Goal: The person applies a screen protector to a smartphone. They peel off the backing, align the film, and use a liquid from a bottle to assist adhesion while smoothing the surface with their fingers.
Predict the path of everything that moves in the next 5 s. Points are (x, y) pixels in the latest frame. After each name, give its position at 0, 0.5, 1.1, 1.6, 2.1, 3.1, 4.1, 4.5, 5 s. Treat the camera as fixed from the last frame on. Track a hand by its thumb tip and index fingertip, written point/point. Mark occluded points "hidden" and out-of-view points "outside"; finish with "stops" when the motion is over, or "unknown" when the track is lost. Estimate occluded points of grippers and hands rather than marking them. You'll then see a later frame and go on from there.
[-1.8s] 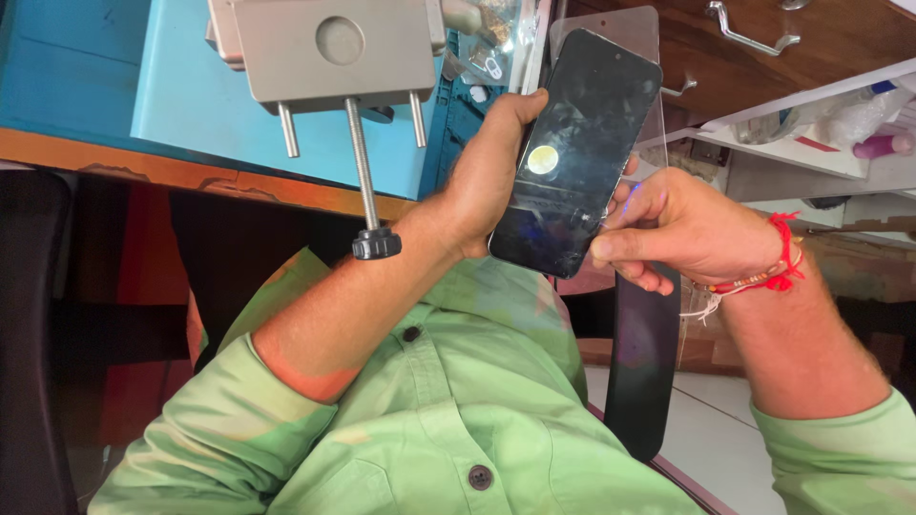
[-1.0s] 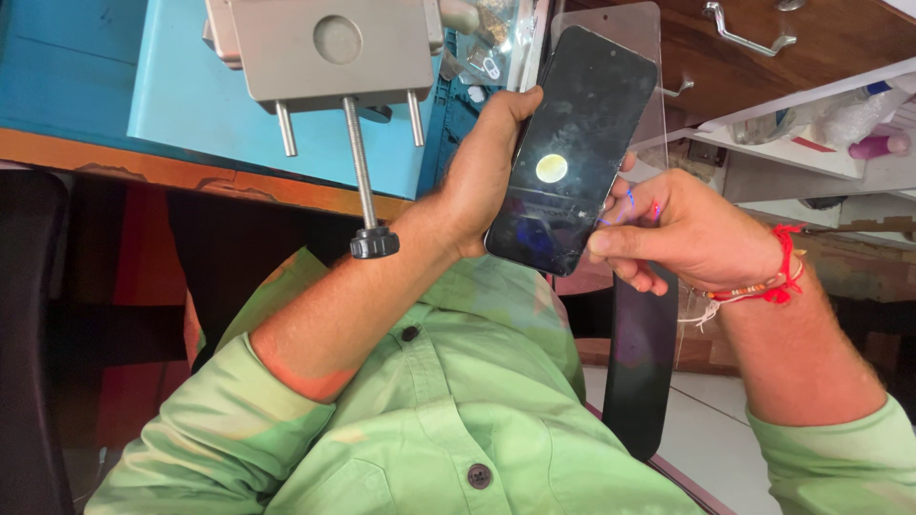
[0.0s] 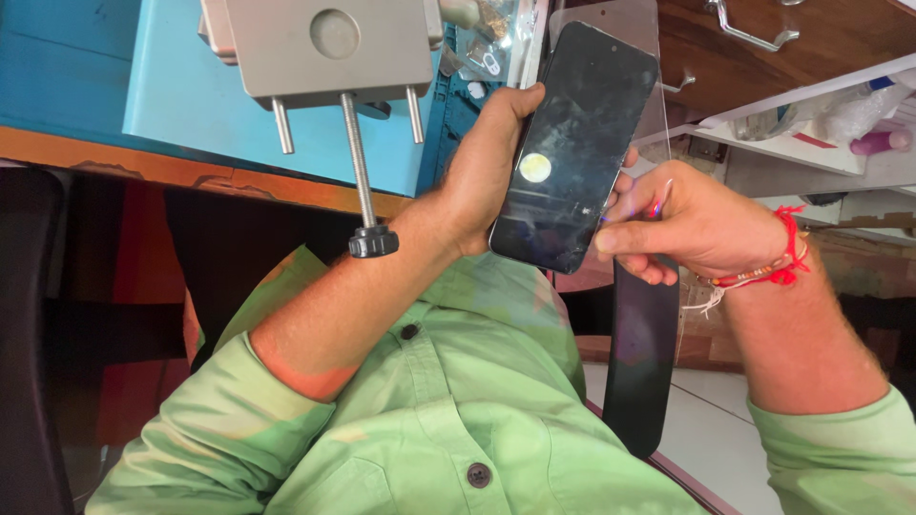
clear plastic film: (650, 122) (654, 116) (677, 135) (704, 141) (727, 160) (722, 199) (730, 195) (729, 202) (719, 199)
left hand: (535, 91)/(620, 134) (533, 92)/(607, 125) (513, 81)/(606, 98) (518, 82)/(607, 94) (518, 89)/(605, 104) (522, 84)/(615, 103) (525, 87)/(618, 106) (525, 88)/(616, 111) (526, 90)/(614, 112)
right hand: (607, 241)/(611, 258) (640, 227)/(649, 246) (622, 227)/(648, 152) (657, 182)/(651, 184) (632, 180)/(636, 205) (608, 226)/(618, 259) (610, 231)/(611, 258) (601, 237)/(595, 256) (603, 238)/(599, 261)

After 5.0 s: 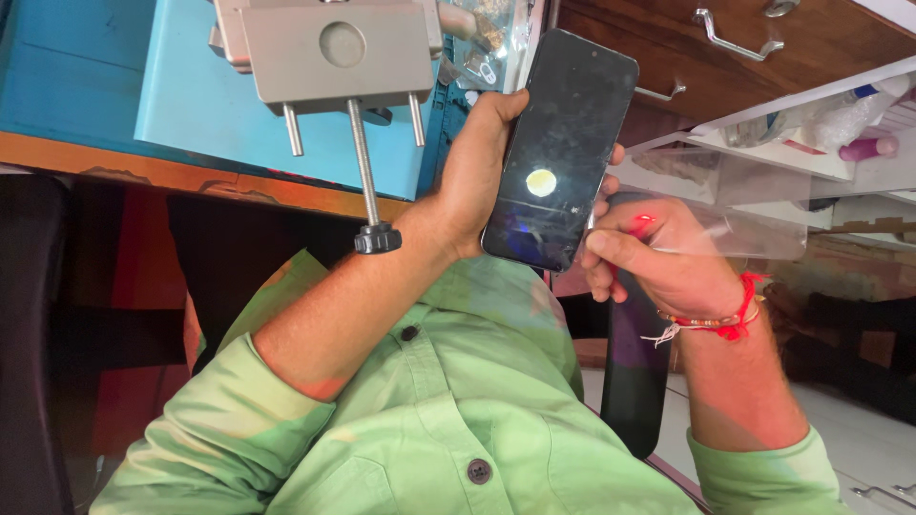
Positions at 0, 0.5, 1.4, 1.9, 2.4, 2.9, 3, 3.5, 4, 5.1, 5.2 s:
black smartphone: (561, 150) (541, 130) (607, 140) (609, 148) (616, 146) (607, 145) (592, 136) (540, 122) (534, 124) stops
clear plastic film: (710, 200) (688, 112) (676, 111) (773, 108) (658, 106) (864, 87) (715, 73) (684, 85) (669, 96) (643, 87) (642, 87)
left hand: (521, 96)/(606, 117) (483, 82)/(599, 83) (527, 75)/(695, 69) (523, 87)/(680, 72) (529, 79)/(684, 74) (521, 90)/(681, 81) (515, 85)/(665, 92) (491, 78)/(583, 73) (482, 82)/(577, 80) stops
right hand: (597, 239)/(594, 262) (631, 251)/(627, 199) (658, 309)/(705, 255) (656, 328)/(709, 283) (660, 330)/(710, 280) (651, 318)/(698, 264) (633, 287)/(674, 238) unknown

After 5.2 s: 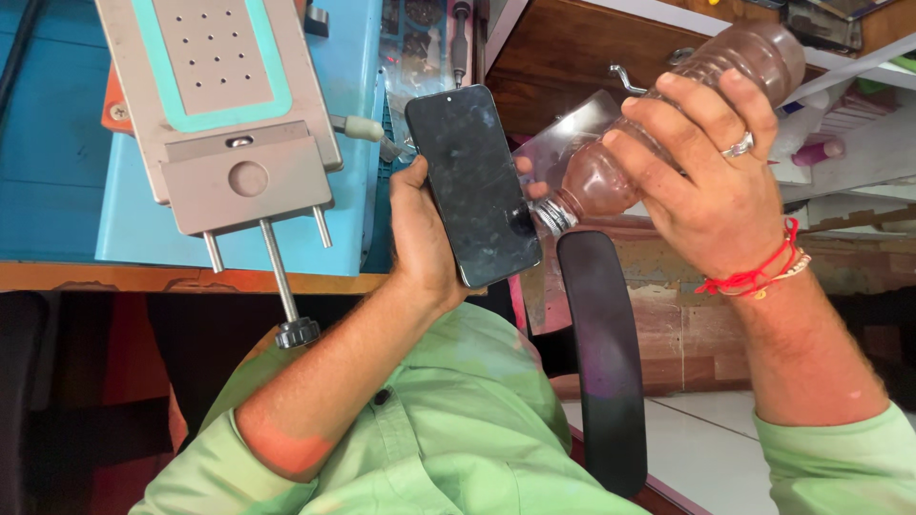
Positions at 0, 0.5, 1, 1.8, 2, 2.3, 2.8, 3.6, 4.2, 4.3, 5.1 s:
black smartphone: (472, 186) (474, 185) (564, 248) (726, 384) (743, 420) (754, 453) (592, 287) (507, 221) (508, 219) (511, 220) (520, 223)
clear plastic film: (564, 143) (591, 150) (670, 238) (841, 424) (851, 467) (789, 400) (697, 299) (638, 235) (642, 246) (642, 242) (647, 234)
clear plastic bottle: (673, 124) hidden outside (912, 237) (912, 237) (912, 237) (912, 237) hidden hidden hidden hidden
left hand: (423, 157)/(506, 146) (421, 155)/(508, 146) (520, 214)/(604, 226) (708, 339)/(782, 389) (722, 379)/(787, 439) (730, 406)/(751, 429) (568, 251)/(629, 274) (469, 174)/(546, 205) (468, 172)/(547, 195) (472, 172)/(550, 197) (485, 175)/(563, 214)
right hand: (637, 157)/(613, 139) (660, 8)/outside outside (766, 418)/(781, 415) (723, 415)/(731, 413) (713, 432)/(715, 434) (644, 338)/(641, 342) (553, 271)/(556, 284) (551, 274)/(559, 295) (553, 276)/(564, 299) (557, 284)/(565, 306)

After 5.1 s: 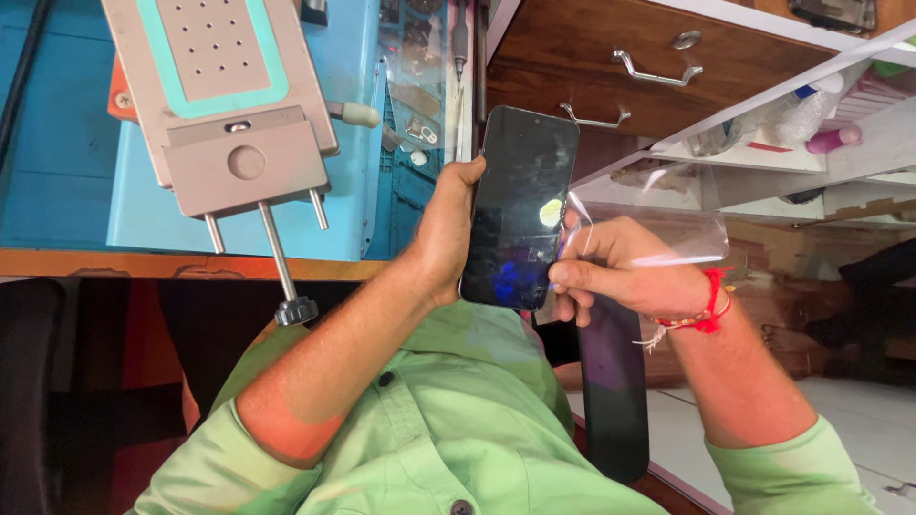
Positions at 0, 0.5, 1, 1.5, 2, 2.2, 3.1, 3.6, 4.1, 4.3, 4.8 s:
clear plastic film: (647, 217) (638, 204) (640, 210) (639, 209) (641, 216) (642, 217) (644, 249) (651, 262) (657, 269) (660, 270) (658, 245)
left hand: (482, 160)/(562, 198) (484, 163)/(557, 193) (490, 164)/(559, 194) (491, 164)/(562, 200) (490, 164)/(563, 196) (489, 165)/(563, 197) (477, 161)/(555, 194) (479, 162)/(556, 190) stops
right hand: (558, 270)/(566, 293) (549, 277)/(573, 302) (548, 286)/(562, 306) (547, 288)/(562, 309) (552, 291)/(567, 312) (550, 292)/(559, 311) (549, 291)/(552, 305) (559, 291)/(560, 307) (561, 286)/(556, 303) (564, 284)/(559, 299) (572, 274)/(574, 296)

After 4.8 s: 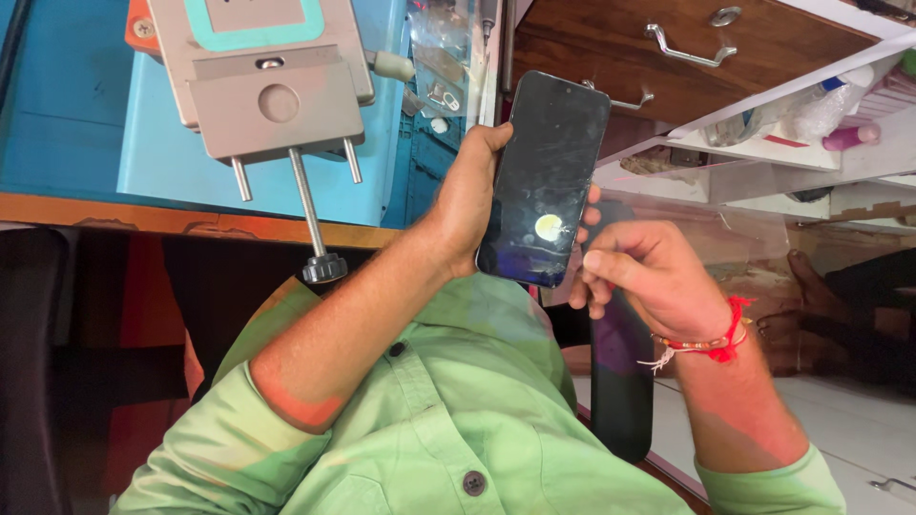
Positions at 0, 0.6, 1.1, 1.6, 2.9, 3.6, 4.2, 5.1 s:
clear plastic film: (687, 229) (692, 224) (696, 223) (696, 226) (696, 234) (698, 243) (700, 251) (704, 118)
right hand: (595, 255)/(595, 277) (578, 264)/(577, 282) (580, 268)/(583, 286) (582, 270)/(582, 285) (585, 273)/(588, 294) (583, 267)/(574, 279) (588, 273)/(585, 290) (627, 168)/(626, 194)

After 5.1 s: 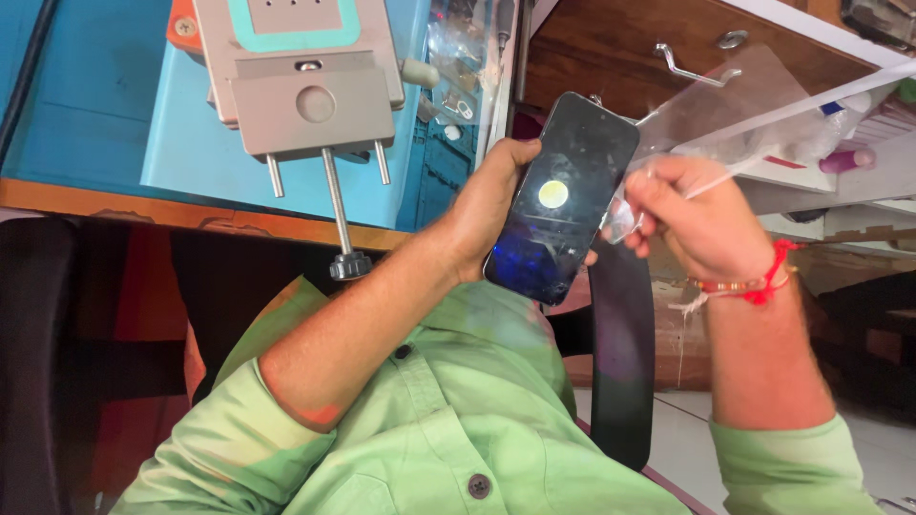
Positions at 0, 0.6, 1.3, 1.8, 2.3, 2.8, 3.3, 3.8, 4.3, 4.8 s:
black smartphone: (561, 199) (563, 208) (566, 220) (589, 225) (536, 190) (535, 212) (531, 216) (531, 213) (534, 217) (535, 221)
clear plastic film: (713, 136) (697, 73) (625, 47) (652, 71) (660, 226) (602, 268) (593, 291) (597, 284) (600, 258) (606, 256)
left hand: (533, 145)/(599, 182) (540, 147)/(610, 183) (552, 160)/(613, 211) (512, 104)/(582, 185) (449, 94)/(526, 67) (480, 97)/(566, 101) (479, 101)/(566, 110) (471, 98)/(556, 102) (483, 101)/(567, 110) (492, 104)/(572, 118)
right hand: (635, 181)/(633, 206) (640, 109)/(640, 125) (598, 106)/(595, 107) (635, 148)/(623, 147) (611, 223)/(608, 217) (684, 232)/(771, 194) (564, 267)/(579, 262) (597, 237)/(593, 241) (612, 200)/(603, 203) (589, 200)/(591, 195)

